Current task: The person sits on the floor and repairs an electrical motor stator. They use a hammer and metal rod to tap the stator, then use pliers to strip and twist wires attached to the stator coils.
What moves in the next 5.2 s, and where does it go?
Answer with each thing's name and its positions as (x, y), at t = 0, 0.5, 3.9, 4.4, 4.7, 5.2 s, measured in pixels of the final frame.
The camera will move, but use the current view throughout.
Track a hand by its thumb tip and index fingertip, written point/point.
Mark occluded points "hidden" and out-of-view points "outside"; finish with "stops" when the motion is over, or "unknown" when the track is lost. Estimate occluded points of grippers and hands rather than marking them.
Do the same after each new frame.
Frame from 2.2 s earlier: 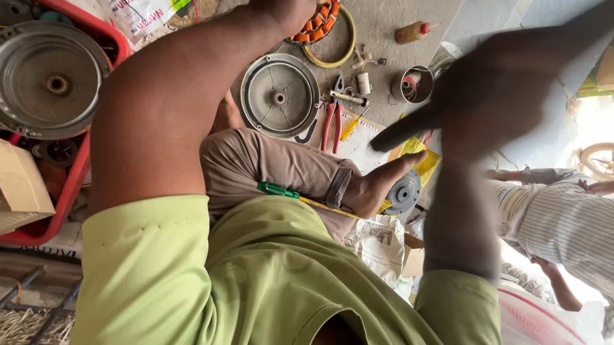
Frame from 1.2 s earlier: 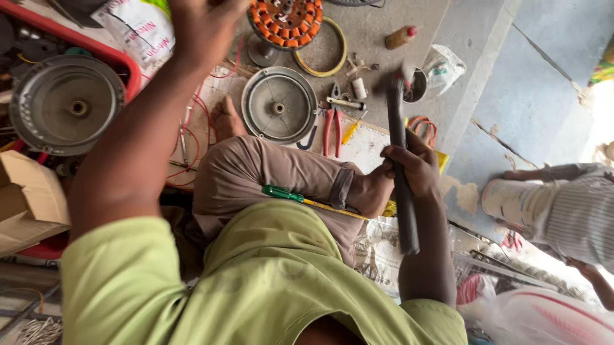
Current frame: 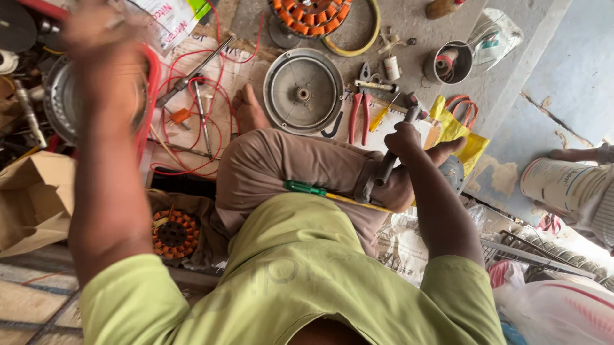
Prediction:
motor stator with orange coils and lead wires: (311, 6) hidden hidden outside outside outside
right hand: (389, 138)/(396, 125) (371, 136)/(396, 119) unknown

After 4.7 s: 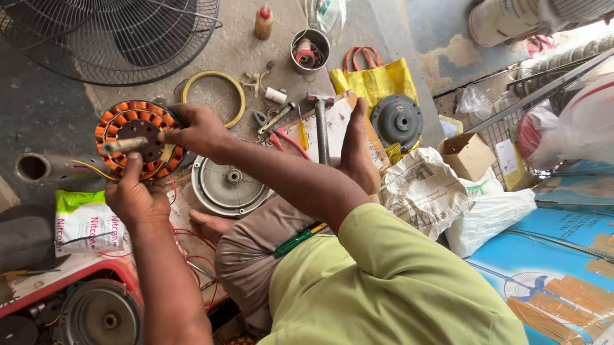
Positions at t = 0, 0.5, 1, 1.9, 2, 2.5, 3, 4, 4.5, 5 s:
motor stator with orange coils and lead wires: (140, 140) (149, 137) (160, 142) (158, 144) (155, 140) (158, 143) (155, 138) stops
left hand: (135, 155)/(123, 143) (127, 161)/(119, 151) (145, 169)/(143, 164) unknown
right hand: (161, 138)/(163, 116) (171, 130)/(176, 103) (168, 167)/(147, 152) (187, 141)/(186, 145) (187, 139)/(190, 144) (200, 138)/(192, 127) (197, 144)/(195, 138) (202, 143)/(193, 136) (201, 150)/(197, 144) (222, 180)/(193, 179)

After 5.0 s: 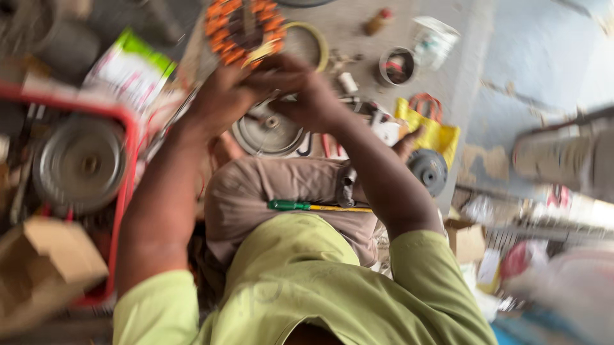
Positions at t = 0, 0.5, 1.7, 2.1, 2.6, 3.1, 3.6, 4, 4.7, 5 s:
left hand: (261, 89)/(269, 85) (253, 88)/(256, 91) (254, 81)/(266, 74) (251, 68)/(255, 64) (248, 48)/(251, 46) (247, 32)/(241, 26) (238, 13)/(234, 15) (254, 28)/outside (274, 33)/(273, 36) (264, 44)/(257, 44)
right hand: (270, 105)/(252, 83) (266, 89)/(269, 84) (258, 71)/(266, 76) (251, 63)/(257, 48) (241, 50)/(255, 45) (284, 35)/(285, 27) (251, 41)/(246, 30) (275, 47)/(272, 42) (281, 42)/(278, 40) (273, 61)/(275, 56)

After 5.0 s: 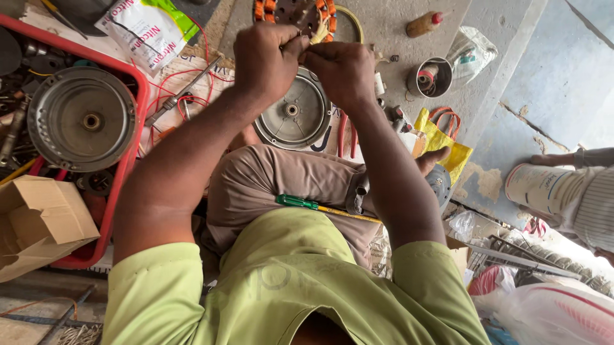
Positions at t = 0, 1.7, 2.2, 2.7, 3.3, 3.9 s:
motor stator with orange coils and lead wires: (295, 13) (299, 3) (308, 27) (301, 28) (300, 19) (294, 23)
left hand: (307, 38)/(299, 35) outside unknown
right hand: (311, 56)/(313, 50) (319, 37)/(323, 38) (306, 38)/(315, 34) (313, 37)/(321, 32) (304, 32)/(310, 30) (306, 31)/(312, 28)

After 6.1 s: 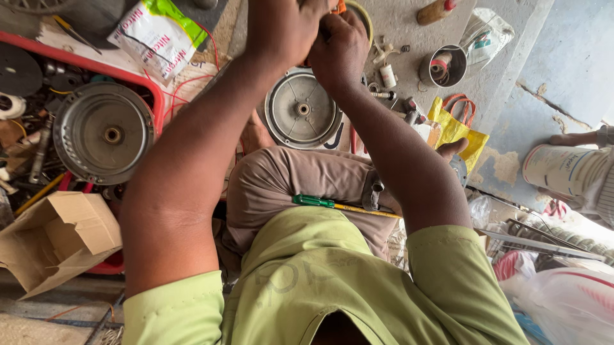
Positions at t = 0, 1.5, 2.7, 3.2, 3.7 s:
motor stator with orange coils and lead wires: (309, 21) (289, 13) (289, 13) (302, 21) (308, 21)
left hand: outside (290, 18)/(289, 23) (295, 27)/(299, 26) (315, 24)/(318, 14) outside
right hand: (317, 27)/(321, 29) (295, 37)/(296, 20) (297, 43)/(296, 26) (314, 19)/(312, 17) (322, 16)/(318, 18)

